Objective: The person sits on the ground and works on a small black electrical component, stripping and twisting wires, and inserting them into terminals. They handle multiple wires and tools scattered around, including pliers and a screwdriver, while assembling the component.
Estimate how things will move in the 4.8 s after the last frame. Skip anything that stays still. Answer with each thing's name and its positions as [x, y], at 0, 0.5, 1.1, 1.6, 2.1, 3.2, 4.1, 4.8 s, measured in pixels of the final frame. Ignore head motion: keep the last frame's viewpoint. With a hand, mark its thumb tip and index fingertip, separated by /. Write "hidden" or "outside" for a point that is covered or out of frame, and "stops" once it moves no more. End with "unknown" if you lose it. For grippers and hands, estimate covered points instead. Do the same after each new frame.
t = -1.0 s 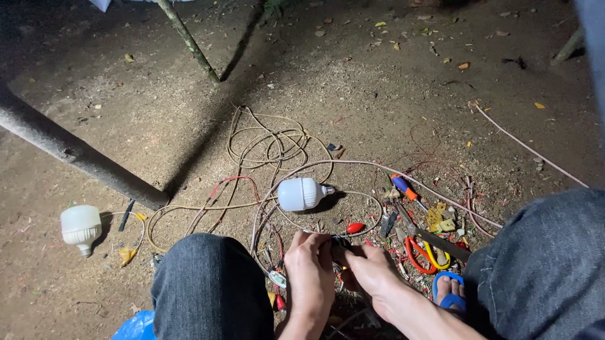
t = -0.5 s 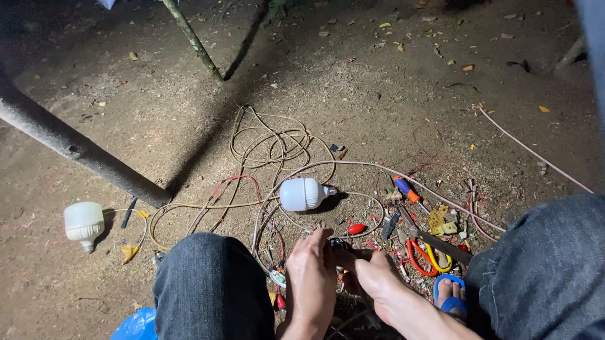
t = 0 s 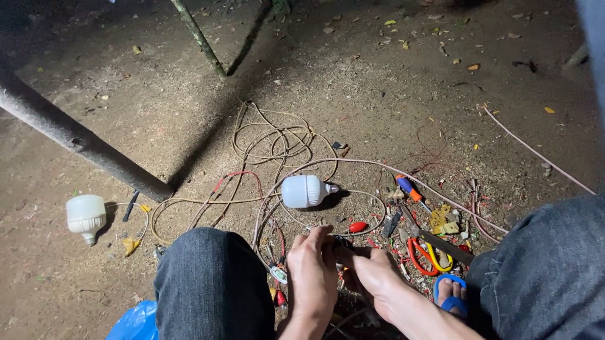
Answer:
left hand: [330, 254]/[332, 226] [328, 235]/[336, 222] [325, 235]/[327, 211] [310, 228]/[318, 225] [315, 236]/[326, 237] [328, 248]/[325, 247] [323, 247]/[326, 243] [322, 248]/[326, 241]

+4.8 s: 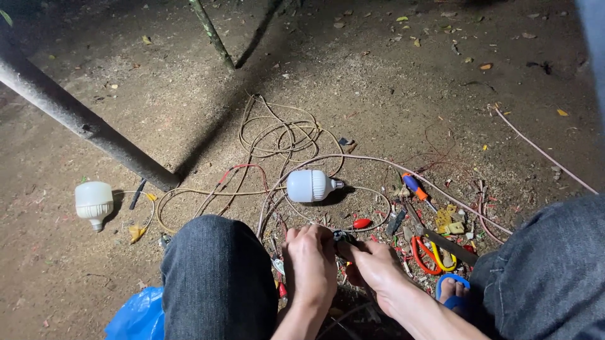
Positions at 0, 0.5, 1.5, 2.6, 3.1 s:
left hand: [328, 243]/[331, 236] [319, 238]/[329, 243] [315, 232]/[327, 238] [312, 236]/[311, 237] [319, 233]/[321, 236]

